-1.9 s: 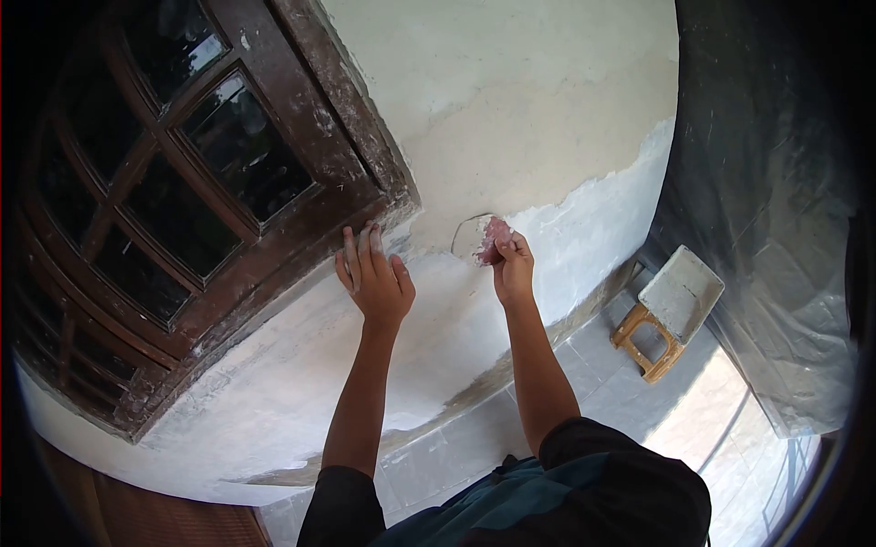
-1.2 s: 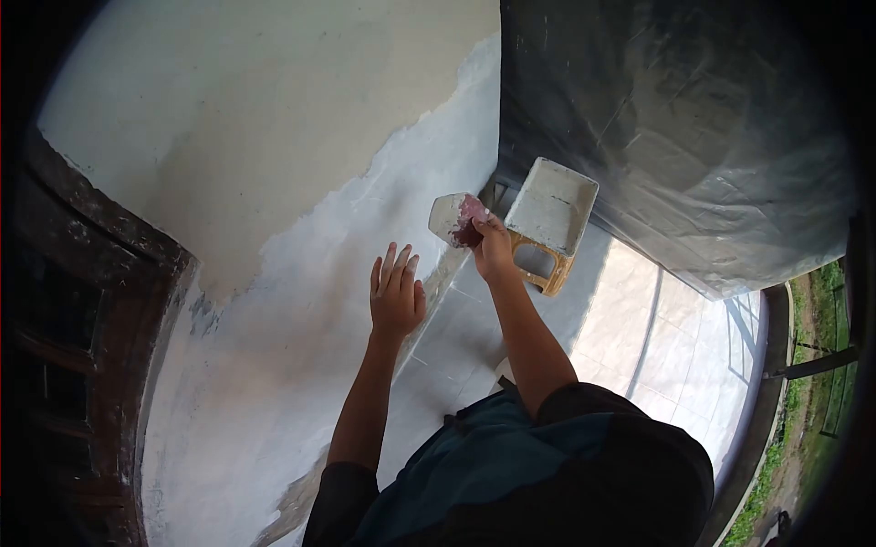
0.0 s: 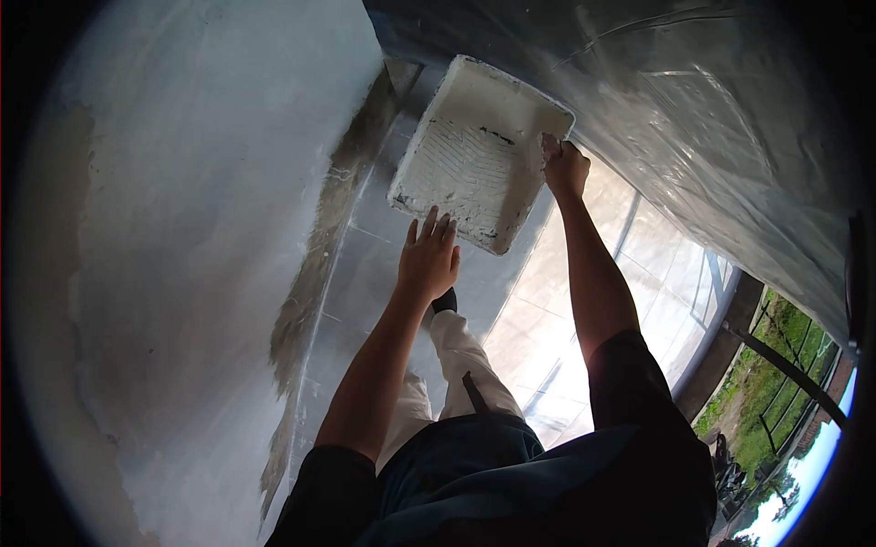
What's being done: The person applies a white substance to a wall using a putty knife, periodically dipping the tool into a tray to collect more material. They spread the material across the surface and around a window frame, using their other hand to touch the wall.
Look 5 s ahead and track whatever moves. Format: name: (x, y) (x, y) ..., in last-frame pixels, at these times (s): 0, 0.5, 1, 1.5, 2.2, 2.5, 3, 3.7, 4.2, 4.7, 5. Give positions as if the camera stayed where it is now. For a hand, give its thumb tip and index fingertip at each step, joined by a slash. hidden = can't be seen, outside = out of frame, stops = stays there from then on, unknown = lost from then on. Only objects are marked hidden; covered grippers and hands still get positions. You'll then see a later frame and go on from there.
red plaster-coated putty knife: (547, 148) (538, 145) (525, 163) (503, 199) (210, 455) (183, 518) (168, 527) (170, 493) outside outside outside
left hand: (455, 249)/(451, 222) (456, 262)/(458, 240) (436, 274)/(437, 253) (388, 310)/(380, 287) (245, 475)/(216, 473) (215, 525)/(194, 532) (188, 530)/(173, 536) (193, 524)/(175, 537) (187, 520)/(168, 528) (186, 523)/(169, 538) (186, 525)/(169, 540)
right hand: (548, 138)/(555, 150) (541, 133)/(547, 141) (530, 145)/(540, 156) (519, 194)/(515, 190) (229, 465)/(213, 449) (202, 525)/(190, 516) (189, 527)/(177, 536) (187, 499)/(177, 504) outside outside (153, 543)/outside

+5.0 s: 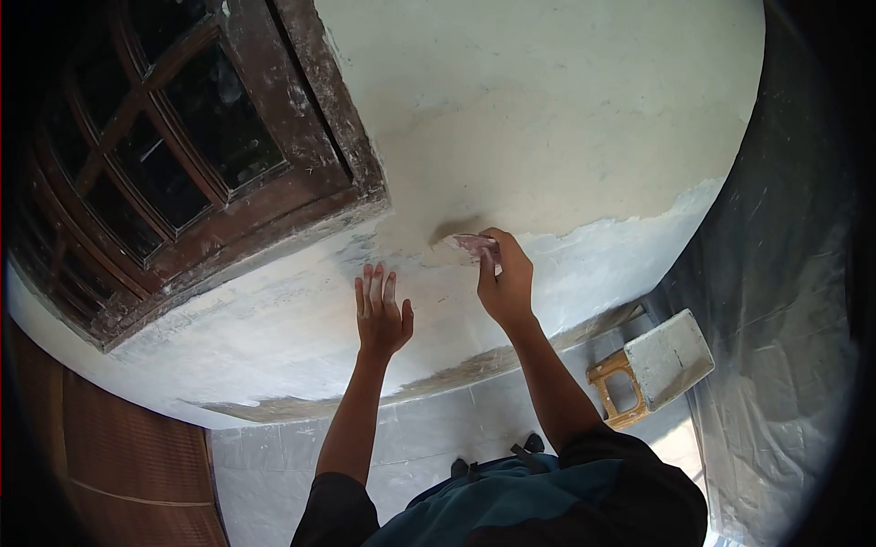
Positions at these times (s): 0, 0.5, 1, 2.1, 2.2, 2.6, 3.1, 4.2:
red plaster-coated putty knife: (465, 246) (485, 234) (457, 249) (486, 240) (492, 241) (471, 249) (483, 241) (478, 244)
right hand: (491, 248)/(490, 230) (500, 238)/(501, 219) (486, 245)/(487, 225) (502, 243)/(505, 226) (506, 243)/(509, 226) (496, 246)/(498, 231) (503, 242)/(505, 227) (507, 244)/(509, 227)

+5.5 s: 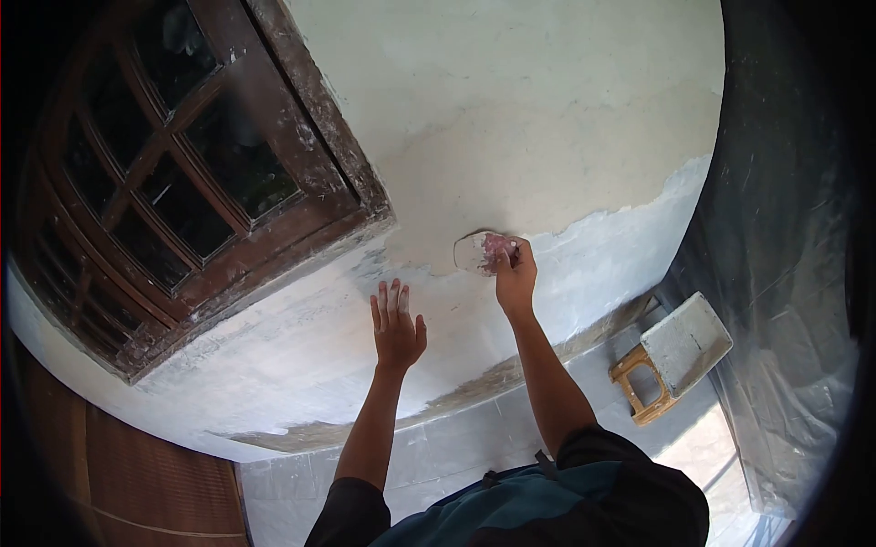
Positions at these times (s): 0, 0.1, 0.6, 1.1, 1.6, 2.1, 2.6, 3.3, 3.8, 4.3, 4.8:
red plaster-coated putty knife: (483, 253) (508, 253) (471, 259) (479, 252) (464, 267) (509, 264) (595, 303) (691, 354) (717, 341) (712, 341) (700, 352)
right hand: (505, 252)/(507, 242) (517, 251)/(519, 243) (494, 257)/(493, 249) (490, 248)/(492, 238) (487, 261)/(488, 252) (522, 265)/(524, 257) (609, 305)/(609, 297) (700, 355)/(698, 353) (722, 339)/(721, 342) (713, 337)/(714, 340) (706, 345)/(707, 349)

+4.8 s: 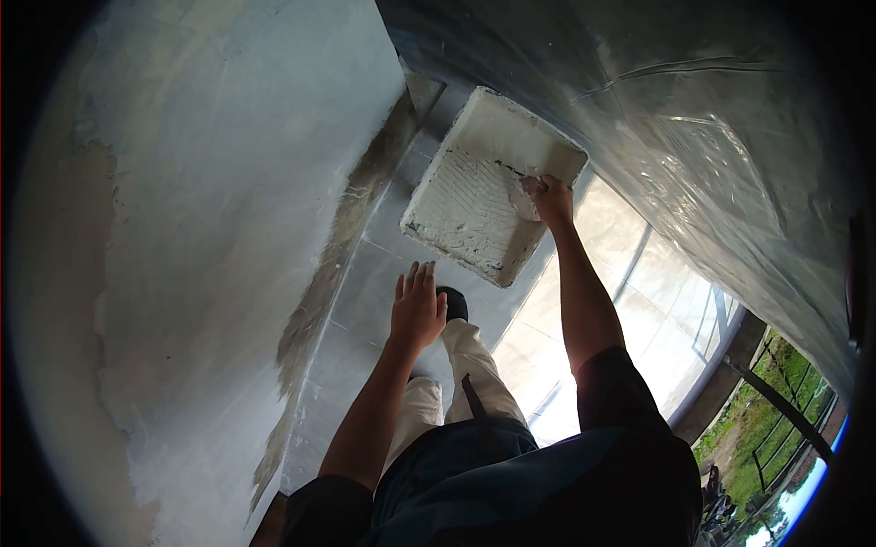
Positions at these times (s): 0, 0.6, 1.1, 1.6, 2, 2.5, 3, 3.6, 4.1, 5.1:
red plaster-coated putty knife: (526, 196) (430, 240) (249, 387) (178, 501) (166, 514) (159, 475) (162, 456) (175, 507) (138, 511) (144, 499)
left hand: (441, 296)/(429, 264) (372, 332)/(342, 300) (264, 434)/(226, 427) (214, 495)/(186, 500) (190, 494)/(169, 505) (185, 482)/(166, 495) (186, 484)/(169, 504) (183, 474)/(168, 503) (186, 455)/(167, 484) (183, 477)/(165, 502)
right hand: (533, 181)/(538, 183) (439, 226)/(434, 225) (254, 385)/(240, 368) (190, 508)/(175, 496) (186, 513)/(171, 522) (179, 479)/(166, 487) (177, 462)/(167, 469) (184, 505)/(172, 510) (140, 510)/(128, 513) (139, 496)/(126, 496)

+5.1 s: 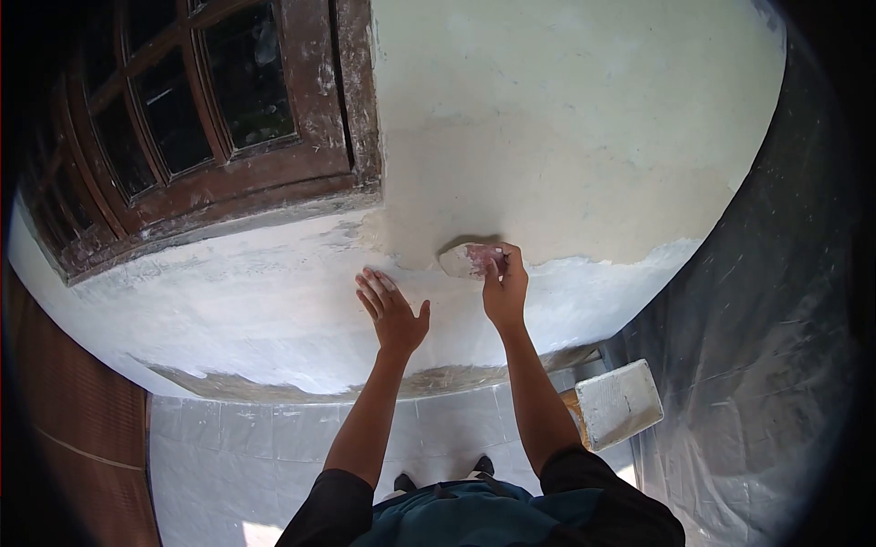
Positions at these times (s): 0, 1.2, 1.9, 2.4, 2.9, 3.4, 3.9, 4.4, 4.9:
red plaster-coated putty knife: (471, 260) (482, 255) (478, 264) (502, 260) (479, 263) (496, 263) (468, 260) (504, 259) (484, 260)
right hand: (497, 259)/(502, 245) (504, 257)/(508, 243) (504, 266)/(508, 253) (513, 262)/(518, 253) (503, 266)/(508, 253) (510, 263)/(517, 253) (494, 265)/(500, 254) (516, 264)/(519, 253) (509, 262)/(510, 253)

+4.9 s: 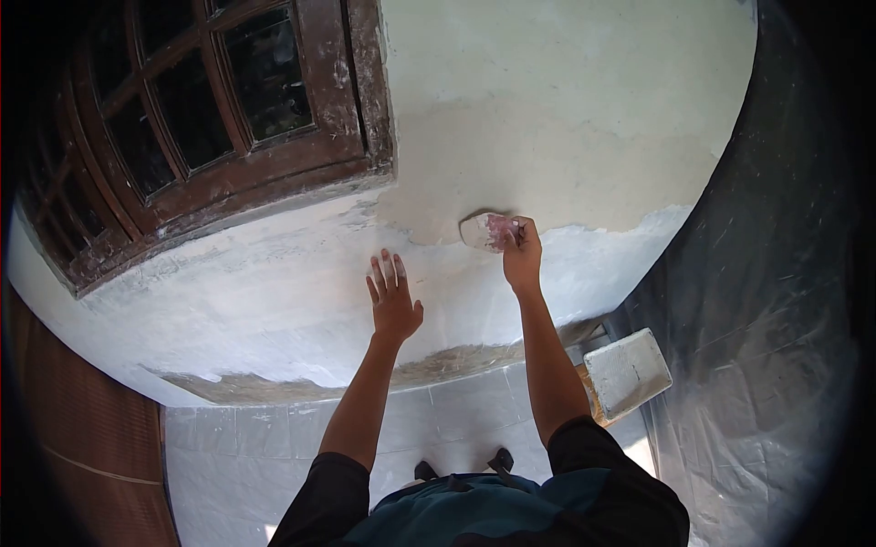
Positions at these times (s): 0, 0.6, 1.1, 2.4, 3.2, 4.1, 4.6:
red plaster-coated putty knife: (489, 231) (479, 248) (456, 251) (440, 265) (422, 262) (412, 266) (430, 264)
right hand: (511, 231)/(512, 222) (488, 251)/(491, 240) (474, 255)/(478, 246) (448, 277)/(451, 269) (426, 277)/(422, 266) (412, 281)/(409, 272) (421, 279)/(419, 270)

